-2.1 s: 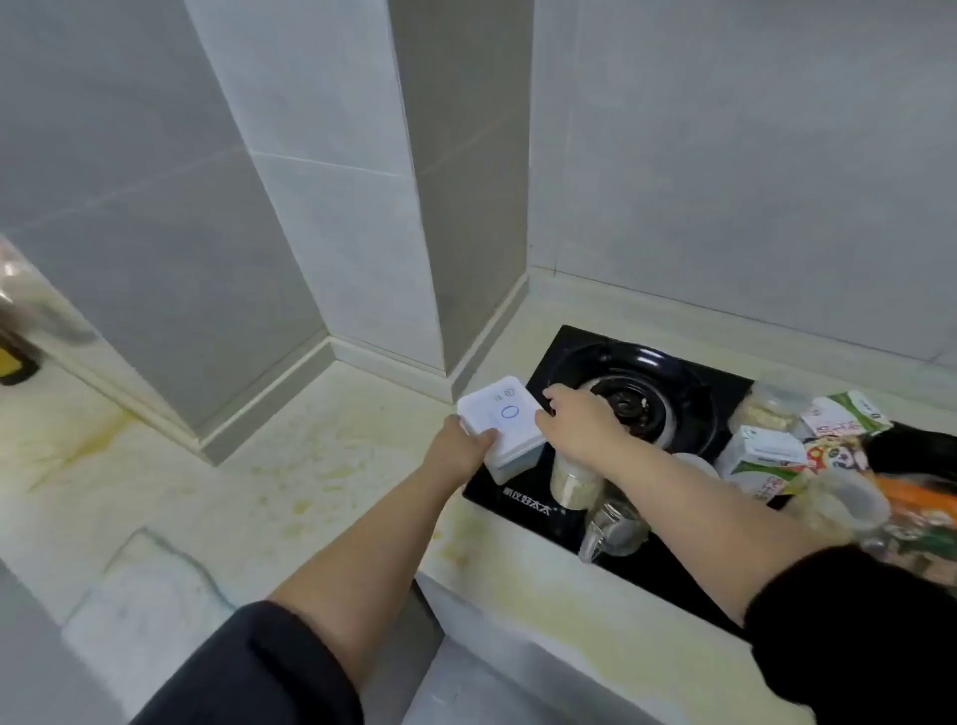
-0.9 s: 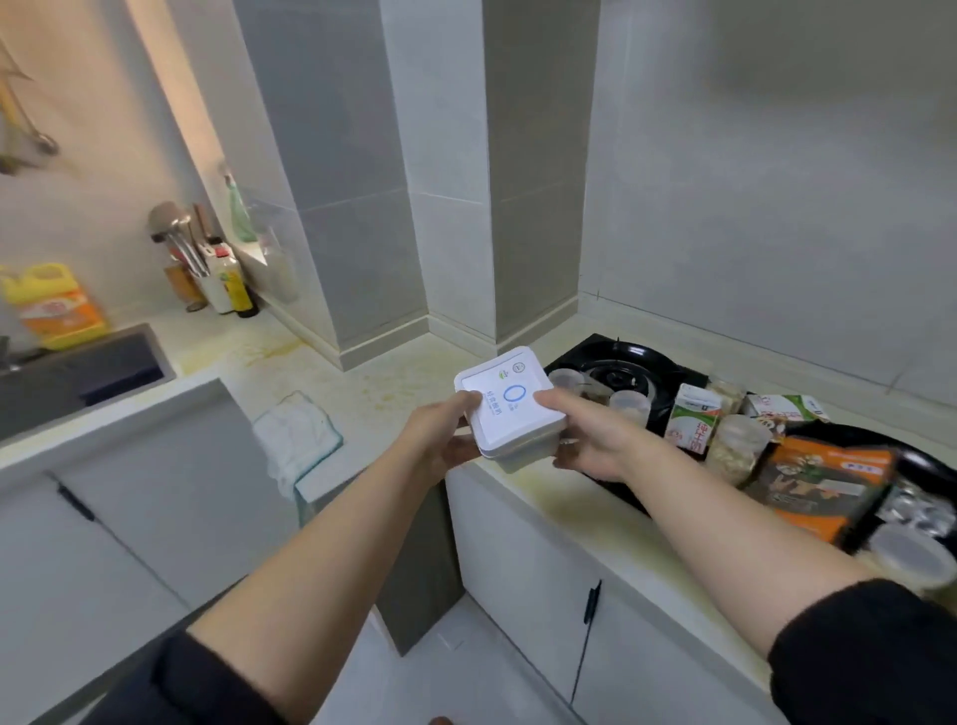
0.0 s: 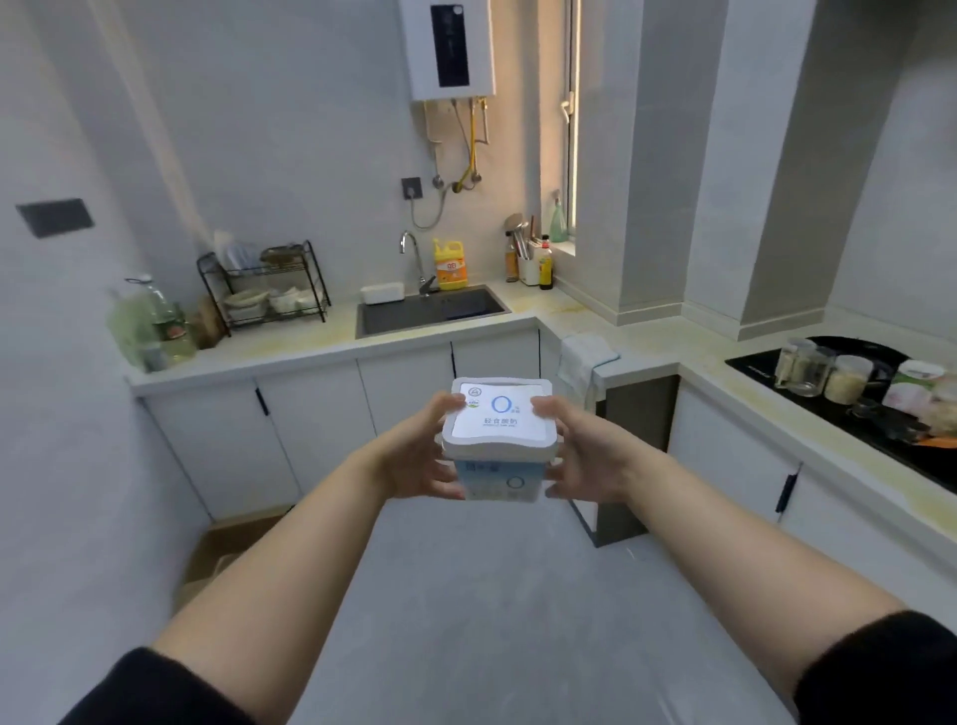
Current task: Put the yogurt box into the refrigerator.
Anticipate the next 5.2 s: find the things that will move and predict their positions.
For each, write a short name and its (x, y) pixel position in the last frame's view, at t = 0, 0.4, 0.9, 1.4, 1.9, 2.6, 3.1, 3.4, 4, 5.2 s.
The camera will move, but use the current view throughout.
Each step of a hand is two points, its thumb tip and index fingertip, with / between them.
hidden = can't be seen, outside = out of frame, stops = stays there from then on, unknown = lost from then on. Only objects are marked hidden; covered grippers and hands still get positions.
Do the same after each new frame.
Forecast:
white and blue yogurt box: (501, 437) (264, 681) hidden hidden hidden hidden hidden hidden hidden hidden
white refrigerator door: hidden hidden hidden hidden hidden hidden outside outside (134, 229) (134, 229)
left hand: (473, 403)/(486, 423) (272, 481)/(342, 490) outside unknown
right hand: (522, 405)/(513, 425) (386, 491)/(380, 500) outside unknown

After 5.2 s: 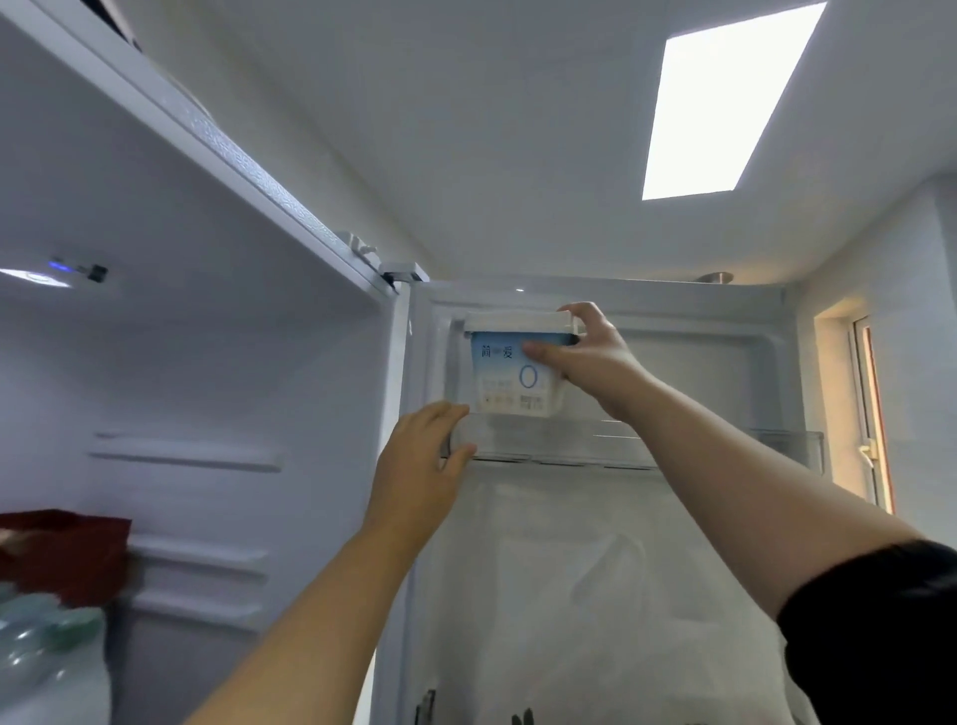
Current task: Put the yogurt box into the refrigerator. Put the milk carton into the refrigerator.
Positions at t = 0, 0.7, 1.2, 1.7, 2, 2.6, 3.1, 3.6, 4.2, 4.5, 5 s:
white and blue yogurt box: (517, 363) (516, 417) (366, 420) (366, 420) (366, 420) (366, 420) hidden hidden hidden hidden hidden
white refrigerator door: (606, 523) (606, 523) (606, 523) (606, 523) (606, 623) outside (87, 722) hidden hidden hidden hidden
left hand: (470, 442)/(464, 405) (464, 429)/(454, 400) (489, 525)/(474, 451) outside/(645, 677) outside unknown
right hand: (521, 347)/(548, 320) (523, 384)/(541, 404) (600, 443)/(608, 417) (951, 670)/(890, 567) outside unknown

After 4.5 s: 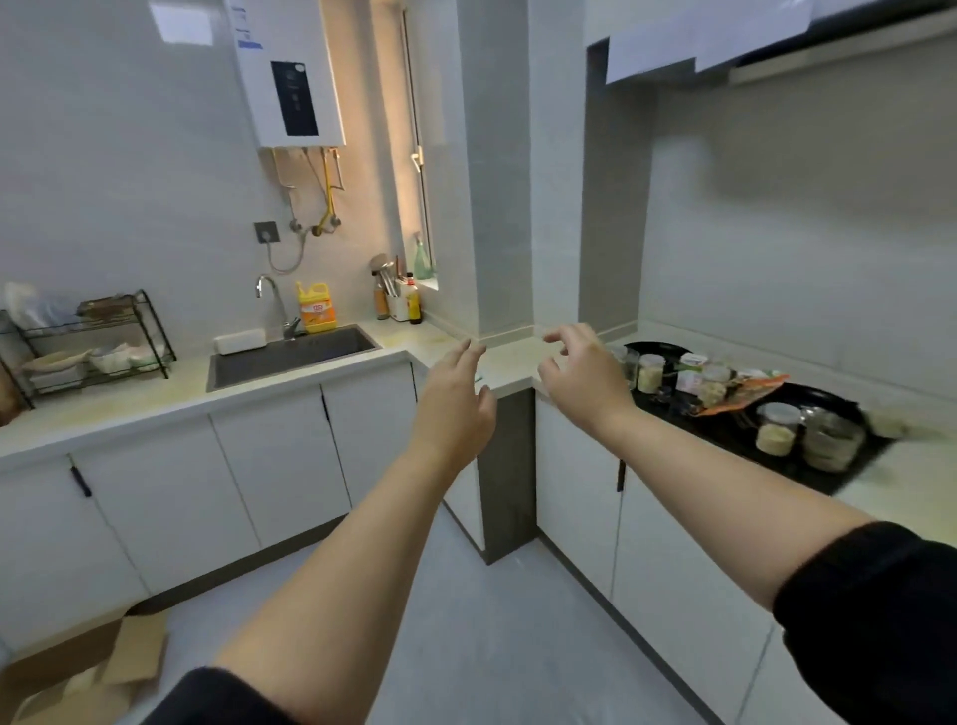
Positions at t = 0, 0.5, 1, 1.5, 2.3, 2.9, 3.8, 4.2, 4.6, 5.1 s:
white and green milk carton: (691, 372) (691, 372) (691, 372) (695, 369) (687, 317) (568, 342) (331, 505) (88, 724) outside hidden
white and green milk carton: (752, 375) (752, 375) (752, 375) (750, 377) (738, 315) (598, 320) (373, 475) (181, 624) outside hidden
left hand: (484, 382)/(479, 335) (601, 338)/(612, 315) (674, 335)/(683, 318) (685, 368)/(701, 357) (686, 305)/(686, 313) (573, 310)/(580, 329) (309, 453)/(343, 468) (68, 596)/(104, 654) outside unknown
right hand: (547, 353)/(544, 334) (647, 329)/(648, 319) (714, 330)/(715, 324) (760, 375)/(763, 365) (734, 318)/(747, 309) (607, 313)/(591, 296) (361, 442)/(343, 477) (148, 590)/(106, 636) outside unknown

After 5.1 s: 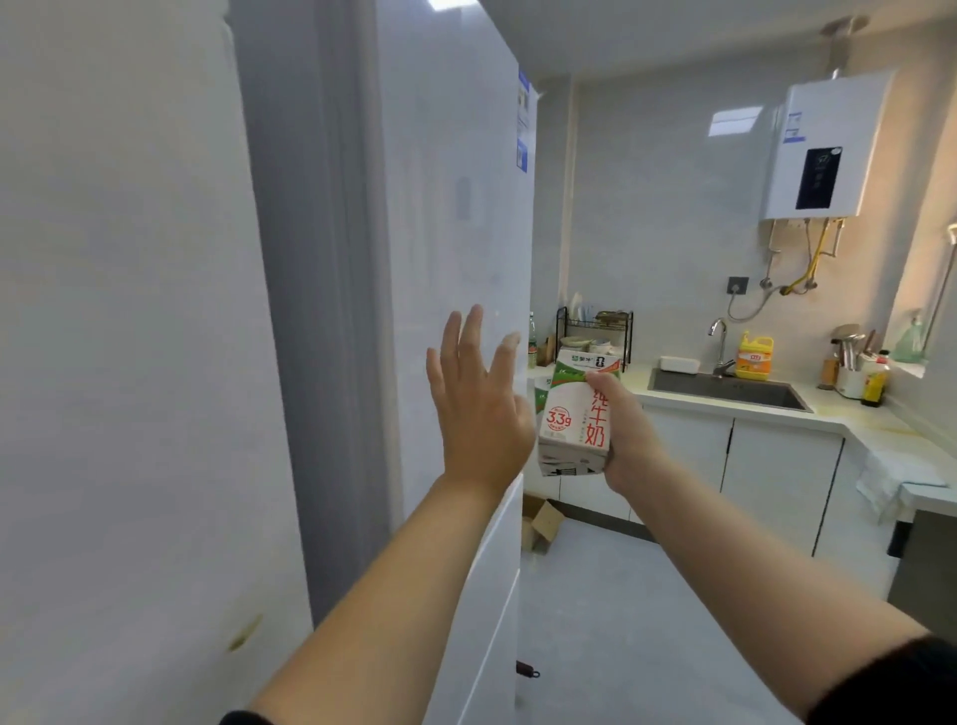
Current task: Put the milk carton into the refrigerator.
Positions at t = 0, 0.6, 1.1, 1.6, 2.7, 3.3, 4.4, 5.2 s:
white refrigerator door: (456, 277) (445, 289) (555, 318) (634, 290) (653, 244) stops
white and green milk carton: (556, 460) (535, 461) (646, 493) (809, 557) (676, 238) (665, 157) (641, 204) (621, 181)
white and green milk carton: (580, 407) (571, 405) (677, 427) (857, 496) (736, 220) (726, 142) (662, 188) (662, 188)
left hand: (511, 382)/(513, 335) (411, 388)/(374, 346) (489, 427)/(501, 392) (668, 445)/(684, 435) (669, 203)/(663, 203) (663, 121)/(665, 101) (655, 174)/(643, 178) (647, 241)/(662, 190)
right hand: (581, 377)/(572, 387) (577, 373)/(566, 381) (682, 389)/(673, 402) (867, 456)/(844, 460) (751, 192)/(744, 207) (723, 126)/(742, 113) (697, 182)/(698, 200) (756, 229)/(767, 186)

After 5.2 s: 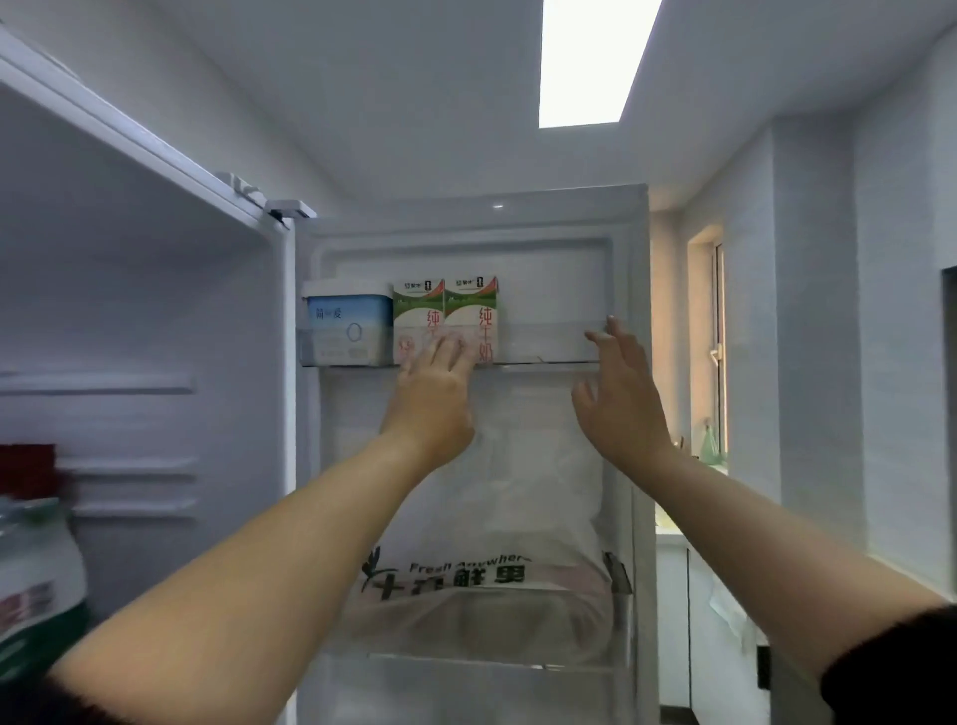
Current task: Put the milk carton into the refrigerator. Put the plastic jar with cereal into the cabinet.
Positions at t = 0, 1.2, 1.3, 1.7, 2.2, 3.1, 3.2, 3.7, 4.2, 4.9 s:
white refrigerator door: (478, 456) (204, 565) (74, 597) outside outside hidden hidden hidden hidden hidden
left hand: (460, 395)/(472, 331) outside/(86, 690) outside outside outside (952, 507)/outside outside outside outside outside
right hand: (585, 380)/(588, 331) (411, 558)/(317, 639) (359, 570)/(266, 649) (187, 631)/(143, 661) (227, 642)/(148, 695) outside outside outside outside outside

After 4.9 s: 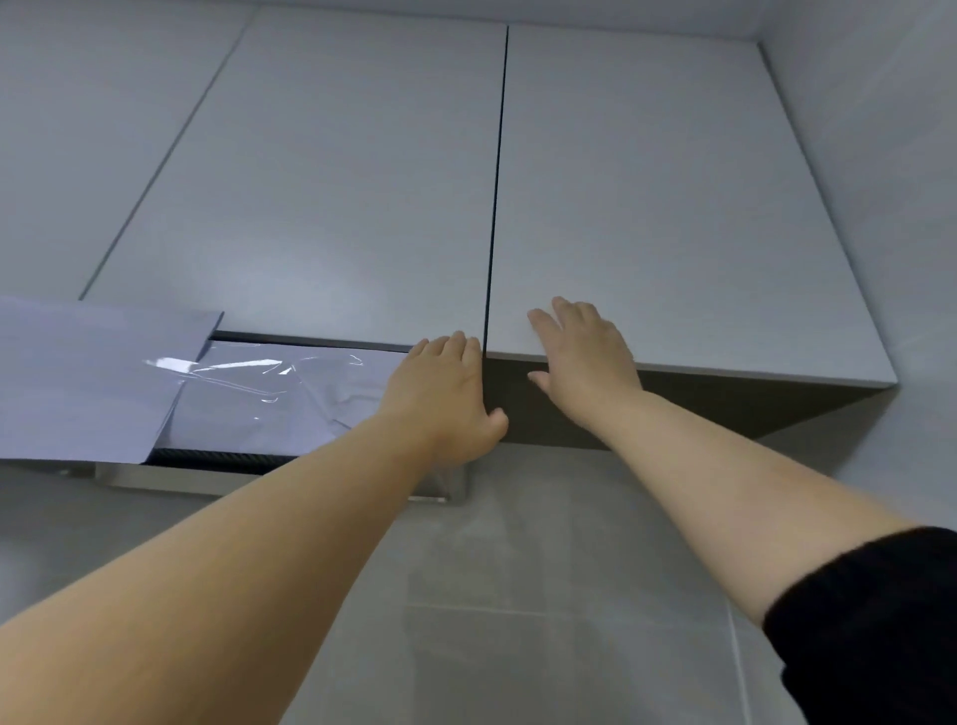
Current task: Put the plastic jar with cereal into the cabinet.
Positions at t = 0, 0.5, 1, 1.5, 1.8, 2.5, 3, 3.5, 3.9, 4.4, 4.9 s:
grey cabinet door: (665, 202) (607, 179) outside hidden hidden outside hidden hidden hidden hidden hidden
left hand: (503, 401)/(477, 344) (495, 391)/(474, 354) (652, 312)/(649, 218) outside outside outside/(880, 508) outside unknown
right hand: (531, 362)/(534, 304) (566, 330)/(591, 317) (724, 196)/(745, 173) outside outside outside outside unknown

